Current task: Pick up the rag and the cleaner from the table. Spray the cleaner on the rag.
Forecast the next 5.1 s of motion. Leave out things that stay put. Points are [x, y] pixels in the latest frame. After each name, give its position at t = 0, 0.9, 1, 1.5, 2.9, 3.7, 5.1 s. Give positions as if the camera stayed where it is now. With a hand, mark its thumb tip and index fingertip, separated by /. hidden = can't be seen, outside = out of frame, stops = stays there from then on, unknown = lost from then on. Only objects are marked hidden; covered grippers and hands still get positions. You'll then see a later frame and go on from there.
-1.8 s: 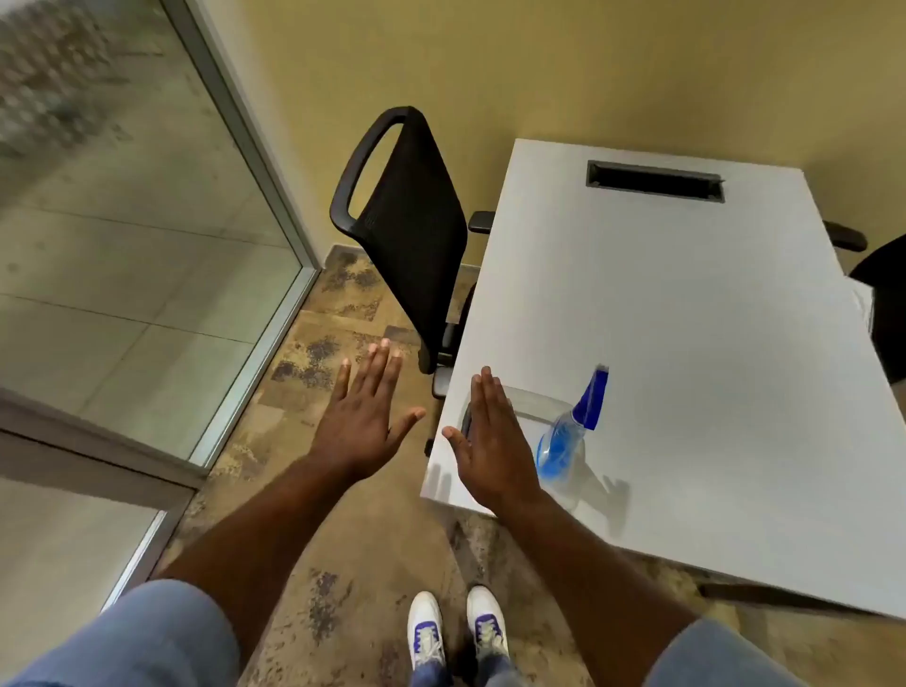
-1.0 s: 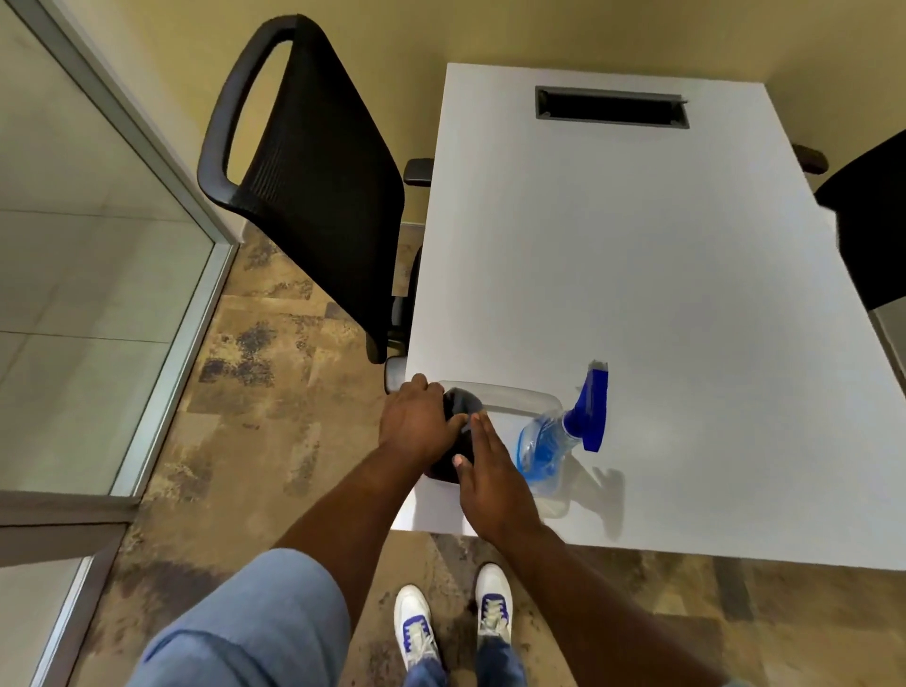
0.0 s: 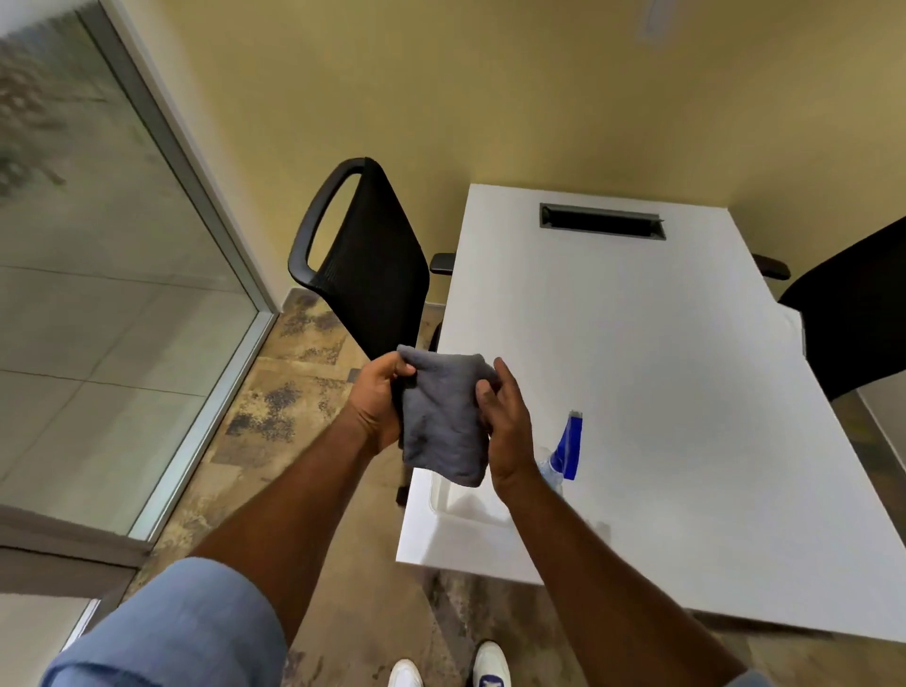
gray cloth rag: [444, 414] [451, 396] [453, 402] [457, 392] [481, 166] [481, 26] [404, 8]
spray bottle of blue cleaner: [559, 465] [559, 465] [559, 465] [559, 465] [550, 369] [585, 316] [507, 316]
left hand: [417, 373]/[425, 378] [452, 364]/[451, 348] [455, 365]/[459, 360] [455, 354]/[454, 352] [473, 113]/[486, 79] outside outside
right hand: [482, 383]/[490, 365] [472, 363]/[475, 346] [474, 362]/[477, 348] [525, 411]/[577, 379] [529, 214]/[538, 235] [527, 44]/[544, 75] [411, 48]/[445, 91]

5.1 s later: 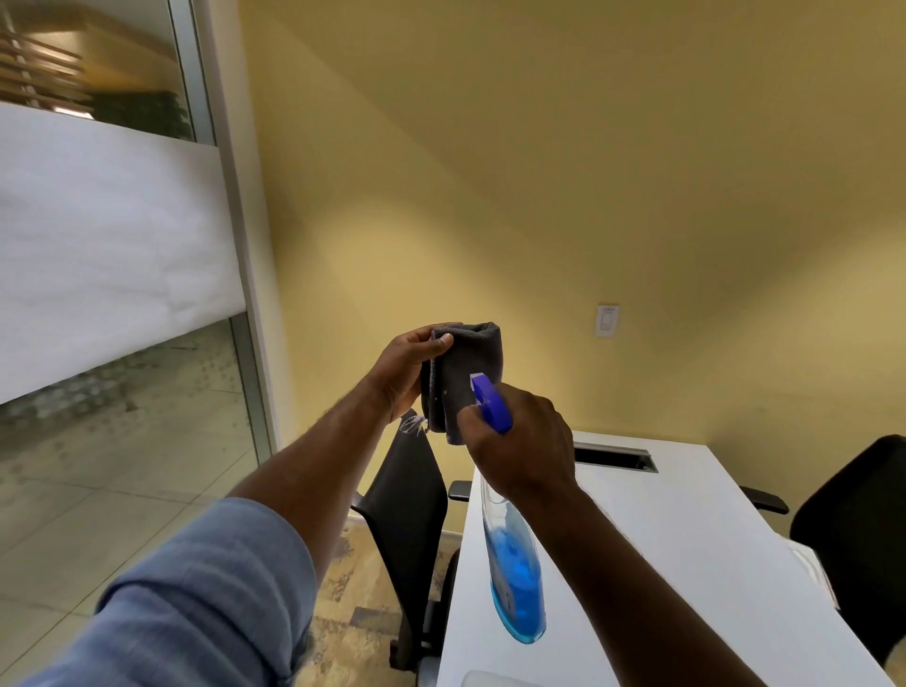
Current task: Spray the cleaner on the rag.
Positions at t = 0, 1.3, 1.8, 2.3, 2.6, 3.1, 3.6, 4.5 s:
gray cloth rag: [460, 380] [331, 378] [306, 383] [294, 408] [263, 414] [259, 428] [313, 496] [324, 555]
spray bottle of blue cleaner: [511, 524] [410, 552] [407, 569] [374, 519] [341, 539] [368, 569] [411, 608] outside
left hand: [450, 342]/[462, 335] [317, 336]/[328, 328] [285, 338]/[299, 332] [274, 361]/[290, 354] [242, 368]/[256, 359] [237, 384]/[246, 375] [292, 466]/[300, 454] [300, 524]/[309, 511]
right hand: [468, 409]/[480, 420] [353, 438]/[369, 451] [352, 449]/[368, 466] [338, 415]/[351, 430] [287, 458]/[301, 466] [315, 491]/[329, 493] [385, 560]/[408, 549] [506, 679]/[535, 635]

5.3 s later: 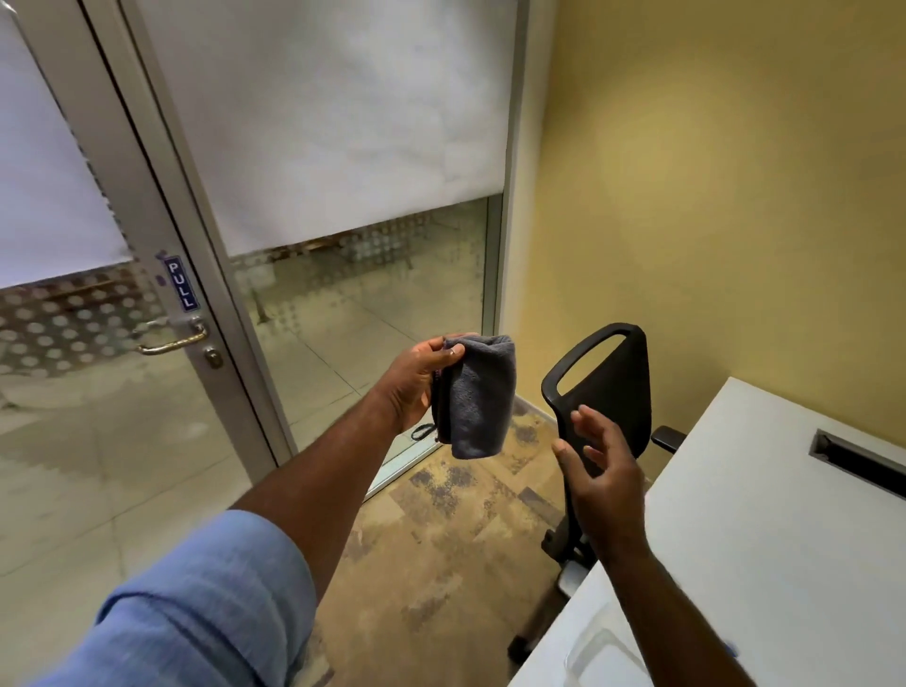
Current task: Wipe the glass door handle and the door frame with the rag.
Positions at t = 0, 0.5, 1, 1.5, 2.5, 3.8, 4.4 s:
gray cloth rag: [477, 395] [369, 335] [243, 289] [191, 268] [192, 257] [177, 264] [171, 255]
left hand: [466, 355]/[475, 346] [347, 291]/[358, 276] [231, 269]/[233, 252] [162, 231]/[161, 225] [138, 219]/[124, 181] stops
right hand: [556, 445]/[578, 411] [368, 312]/[378, 301] [247, 248]/[246, 254] [184, 233]/[189, 233] [190, 247]/[202, 238] [167, 271]/[170, 256] [162, 264]/[163, 255]

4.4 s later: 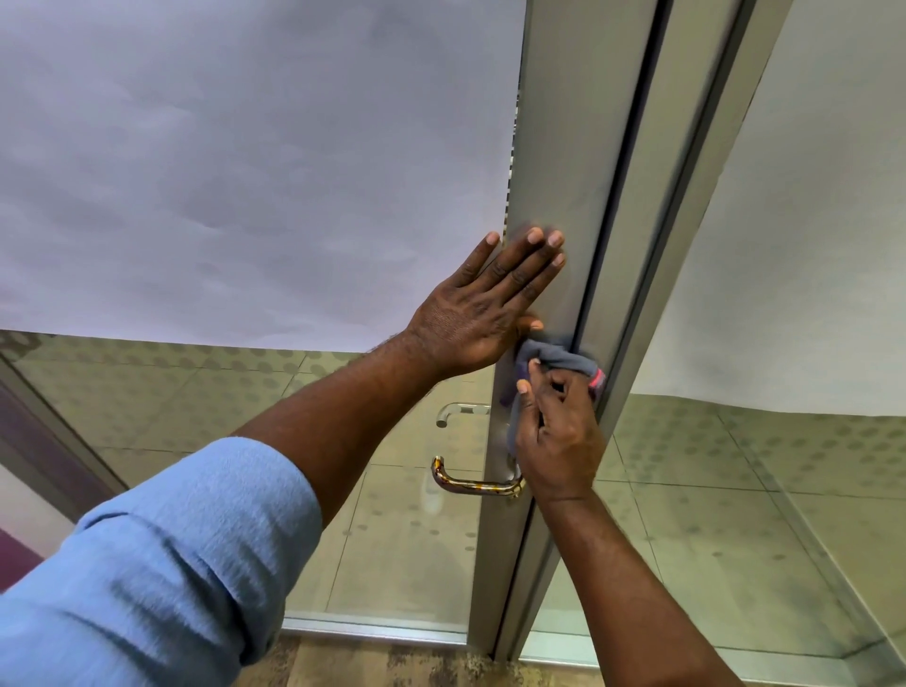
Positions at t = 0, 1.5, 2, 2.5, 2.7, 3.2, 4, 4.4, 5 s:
gray cloth rag: [549, 375] [537, 411] [535, 441] [516, 439] [534, 481] [559, 480] [562, 453] [578, 421] [527, 370]
left hand: [539, 313]/[552, 252] [538, 313]/[552, 248] [538, 313]/[551, 249] [536, 313]/[550, 249] [534, 312]/[552, 247] [580, 404]/[566, 374] [537, 437]/[509, 445] [495, 376]/[503, 345] [520, 301]/[546, 251]
right hand: [529, 388]/[537, 366] [529, 413]/[536, 386] [518, 439]/[519, 416] [507, 454]/[497, 438] [535, 443]/[526, 429] [578, 432]/[590, 419] [569, 457]/[581, 426] [558, 434]/[586, 416] [537, 401]/[539, 372]

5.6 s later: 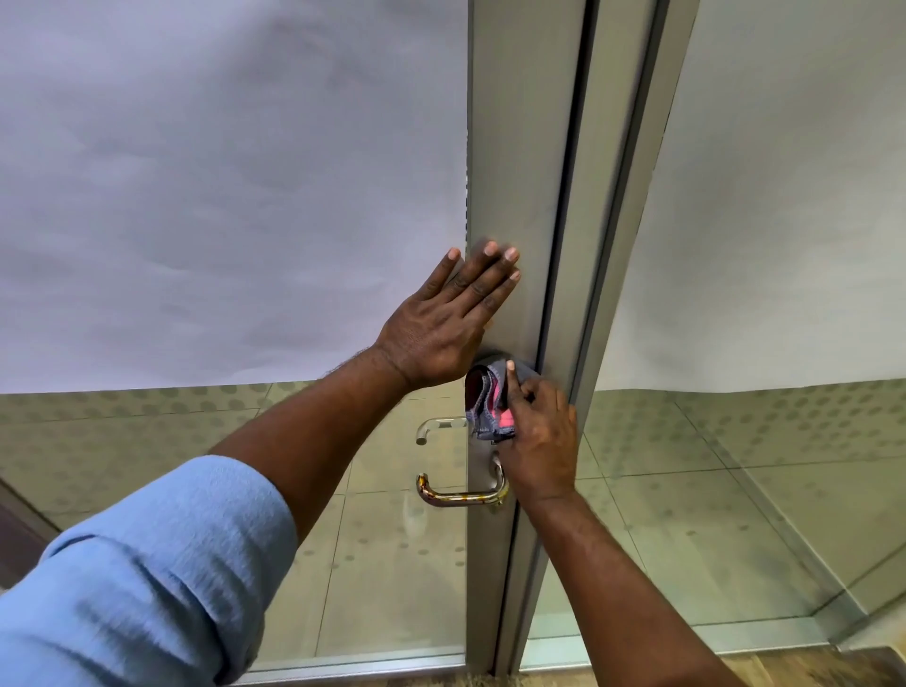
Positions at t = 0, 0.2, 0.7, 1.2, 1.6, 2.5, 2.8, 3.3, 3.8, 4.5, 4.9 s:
gray cloth rag: [495, 399] [494, 409] [493, 471] [453, 499] [434, 502] [419, 493] [443, 512] [496, 488] [455, 524] [491, 508] [486, 499]
left hand: [479, 311]/[508, 258] [486, 313]/[510, 261] [496, 316]/[513, 262] stops
right hand: [502, 429]/[514, 371] [500, 441]/[509, 380] [491, 505]/[501, 458] [441, 533]/[460, 480] [430, 533]/[437, 476] [416, 535]/[401, 476] [454, 558]/[417, 509] [504, 529]/[497, 466] [462, 520]/[470, 503] [490, 503]/[495, 477] [468, 534]/[480, 470]

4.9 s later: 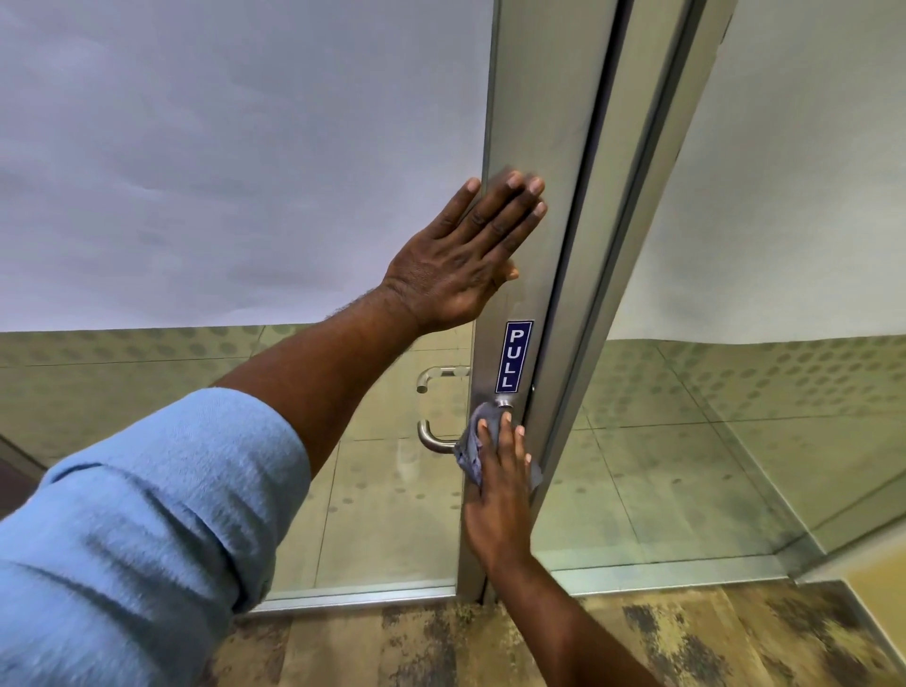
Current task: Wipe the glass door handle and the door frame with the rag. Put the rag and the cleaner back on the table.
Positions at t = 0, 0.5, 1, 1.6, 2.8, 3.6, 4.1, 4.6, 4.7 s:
gray cloth rag: [488, 446] [455, 442] [486, 453] [496, 418] [559, 368] [592, 503] outside outside hidden
left hand: [514, 256]/[529, 193] [512, 257]/[528, 195] [514, 256]/[528, 193] [512, 257]/[527, 193] [544, 333]/[527, 353] [562, 459]/[568, 440] outside outside outside
right hand: [469, 479]/[483, 417] [425, 485]/[401, 421] [473, 494]/[453, 434] [493, 438]/[487, 401] [588, 347]/[601, 320] [612, 518]/[637, 475] outside unknown

